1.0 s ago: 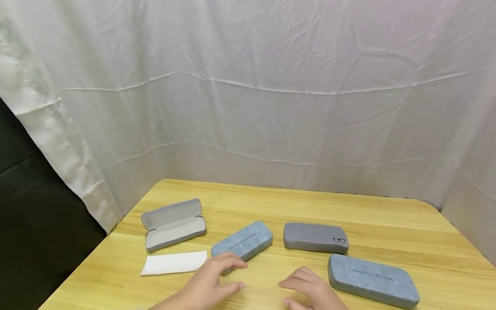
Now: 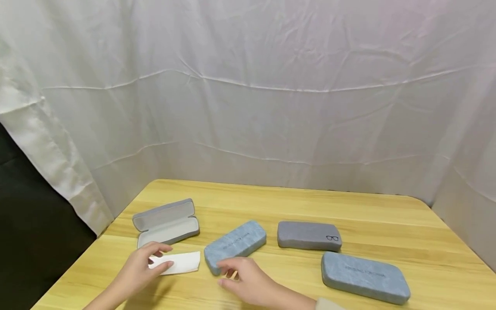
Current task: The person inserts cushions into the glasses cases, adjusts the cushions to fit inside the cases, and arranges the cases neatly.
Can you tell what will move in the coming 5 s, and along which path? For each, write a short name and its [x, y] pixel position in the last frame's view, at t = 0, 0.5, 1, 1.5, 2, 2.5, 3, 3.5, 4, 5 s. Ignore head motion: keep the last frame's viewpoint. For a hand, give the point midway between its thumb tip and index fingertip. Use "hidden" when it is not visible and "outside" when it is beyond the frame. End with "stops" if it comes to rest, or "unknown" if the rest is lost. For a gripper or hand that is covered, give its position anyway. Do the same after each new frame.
white cloth liner: [175, 263] [175, 263] [175, 263] [167, 265] [166, 264] [164, 268] [166, 265] [166, 250] [163, 242] [162, 241]
left hand: [175, 256] [155, 252] [147, 256] [148, 261] [147, 267] [150, 263] [150, 259] [148, 249] [143, 242] [144, 243]
right hand: [217, 273] [204, 270] [202, 258] [197, 254] [193, 254] [196, 262] [201, 262] [196, 245] [193, 236] [191, 234]

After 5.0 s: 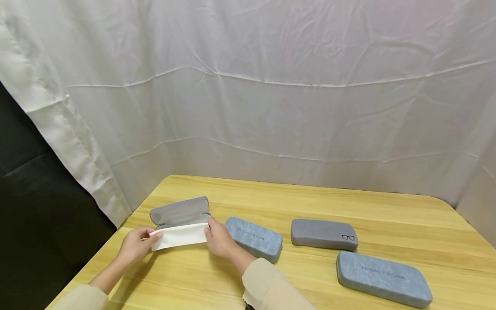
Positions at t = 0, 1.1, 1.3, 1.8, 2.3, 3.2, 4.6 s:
white cloth liner: [181, 235] [179, 241] [179, 243] [181, 246] [181, 248] stops
gray glasses case: [181, 216] [179, 227] [179, 229] [180, 237] stops
left hand: [161, 236] [156, 243] [155, 246] [157, 249] [158, 250] [159, 248] [159, 245]
right hand: [205, 229] [206, 234] [207, 235] [209, 237] [210, 239] [213, 240] [210, 227]

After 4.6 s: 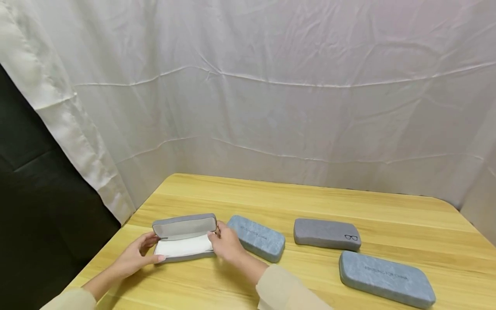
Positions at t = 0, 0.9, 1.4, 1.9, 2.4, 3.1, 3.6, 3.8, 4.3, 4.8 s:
right hand: [213, 225] [210, 215] [204, 216] [201, 218] [199, 217] [199, 219] [199, 222] [199, 224] [199, 230] [198, 236]

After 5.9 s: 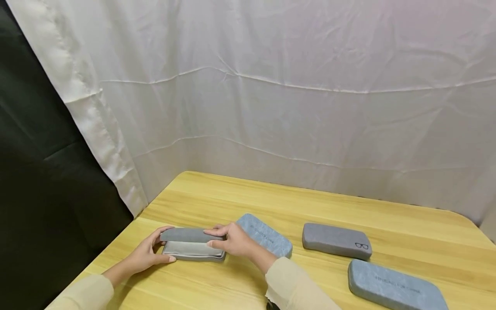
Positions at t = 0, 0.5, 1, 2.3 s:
left hand: [176, 241] [176, 242] [177, 242] [186, 233]

